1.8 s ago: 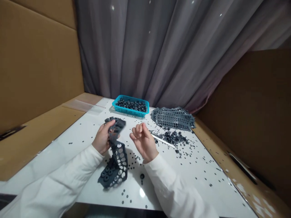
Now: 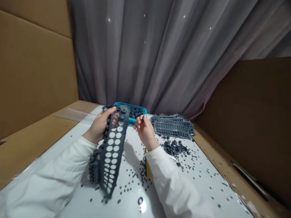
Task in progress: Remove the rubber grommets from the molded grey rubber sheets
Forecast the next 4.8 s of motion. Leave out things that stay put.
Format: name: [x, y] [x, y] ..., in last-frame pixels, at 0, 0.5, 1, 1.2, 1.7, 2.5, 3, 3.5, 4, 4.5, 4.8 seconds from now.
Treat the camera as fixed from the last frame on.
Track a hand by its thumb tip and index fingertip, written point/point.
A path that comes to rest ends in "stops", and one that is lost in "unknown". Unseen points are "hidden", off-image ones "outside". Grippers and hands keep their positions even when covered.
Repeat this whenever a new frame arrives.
grey perforated rubber sheet: [111, 151] [120, 144] [119, 151] [121, 150] [120, 147] [124, 148] [125, 150] [114, 142] [126, 149] [126, 156] [125, 154]
left hand: [116, 108]/[113, 118] [127, 127]/[128, 127] [129, 134]/[126, 130] [130, 132]/[120, 138] unknown
right hand: [144, 114]/[142, 121] [131, 120]/[131, 125] [127, 136]/[131, 144] [132, 129]/[139, 138] [136, 120]/[138, 129] [128, 120]/[133, 130] [133, 123]/[137, 133] [128, 112]/[126, 120] [128, 126]/[134, 132] [134, 128]/[138, 133] [134, 127]/[135, 131]

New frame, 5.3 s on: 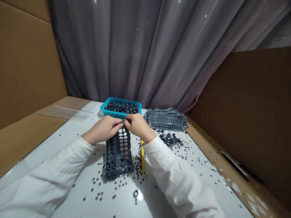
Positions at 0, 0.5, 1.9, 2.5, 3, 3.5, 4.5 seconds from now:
grey perforated rubber sheet: [118, 151] [116, 150] [118, 155] [120, 154] [117, 142] [117, 142] [122, 147]
small dark rubber grommet: hidden hidden hidden hidden [140, 114] [133, 120] hidden
left hand: [123, 125]/[119, 132] [120, 122]/[115, 129] [125, 131]/[114, 136] [128, 129]/[128, 135] [118, 113]/[113, 121] [119, 113]/[114, 121] [124, 119]/[121, 128]
right hand: [126, 120]/[127, 125] [133, 106]/[133, 107] [127, 128]/[136, 135] [137, 116]/[138, 122] [143, 113]/[136, 119] [132, 122]/[127, 121] [128, 119]/[126, 125]

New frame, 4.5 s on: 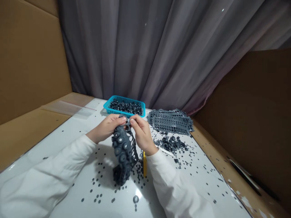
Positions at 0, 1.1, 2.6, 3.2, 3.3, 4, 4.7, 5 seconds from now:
grey perforated rubber sheet: [124, 150] [121, 141] [131, 159] [131, 159] [130, 159] [130, 156] [131, 155] [129, 159]
left hand: [127, 119]/[123, 128] [122, 110]/[120, 116] [127, 156]/[123, 167] [124, 167]/[124, 174] [124, 168]/[123, 174] [126, 162]/[121, 173] [125, 157]/[125, 162] [126, 166]/[119, 177]
right hand: [131, 120]/[129, 125] [131, 107]/[132, 103] [136, 141]/[138, 132] [129, 165]/[127, 158] [128, 166]/[128, 160] [127, 167]/[129, 176] [133, 156]/[135, 165] [127, 172]/[136, 170]

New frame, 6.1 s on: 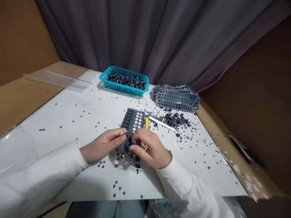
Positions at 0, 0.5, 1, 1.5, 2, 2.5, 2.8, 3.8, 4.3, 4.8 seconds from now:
small dark rubber piece: hidden [132, 141] [135, 137] [141, 134] [141, 135] [170, 118] hidden hidden hidden hidden
left hand: [125, 136]/[128, 143] [125, 134]/[123, 143] [121, 131]/[121, 139] [121, 132]/[125, 136] [123, 133]/[121, 140] [123, 135]/[120, 142] [125, 134]/[121, 140] unknown
right hand: [134, 143]/[135, 144] [128, 147]/[129, 142] [131, 142]/[133, 130] [139, 139]/[140, 127] [144, 139]/[138, 125] [167, 116]/[169, 114] [152, 122]/[151, 124] [130, 136]/[131, 143] [143, 123]/[143, 133] [148, 123]/[141, 135]

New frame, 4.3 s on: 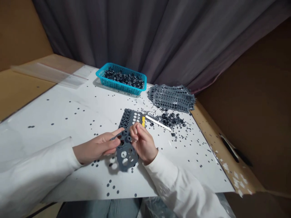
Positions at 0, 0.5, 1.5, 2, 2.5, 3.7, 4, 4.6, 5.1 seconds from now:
grey perforated rubber sheet: [127, 133] [127, 136] [127, 134] [129, 131] [129, 134] [130, 138] [131, 133] [129, 137] [127, 143]
small dark rubber piece: hidden [140, 129] [146, 130] [164, 117] hidden hidden hidden hidden hidden
right hand: [139, 122]/[139, 132] [145, 122]/[137, 134] [153, 116]/[142, 126] [160, 114]/[163, 116] [120, 144]/[128, 148] [129, 131]/[131, 138] [123, 146]/[127, 151] [137, 124]/[139, 134] [138, 126]/[135, 133]

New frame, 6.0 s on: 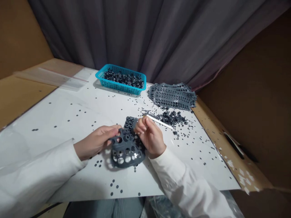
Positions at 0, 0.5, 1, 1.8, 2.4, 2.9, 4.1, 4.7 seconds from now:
grey perforated rubber sheet: [128, 144] [134, 131] [132, 138] [131, 135] [131, 133] [130, 143] stops
left hand: [122, 130]/[121, 140] [120, 130]/[122, 140] [122, 137]/[121, 147] [124, 139]/[112, 145] [124, 138]/[113, 145] [124, 136]/[128, 138] [125, 140]/[118, 148] [123, 141]/[118, 148]
right hand: [146, 118]/[146, 129] [150, 123]/[150, 122] [126, 140]/[135, 140] [128, 138]/[133, 142] [125, 142]/[129, 143] [134, 132]/[135, 143] [128, 140]/[127, 144] [130, 129]/[129, 137]

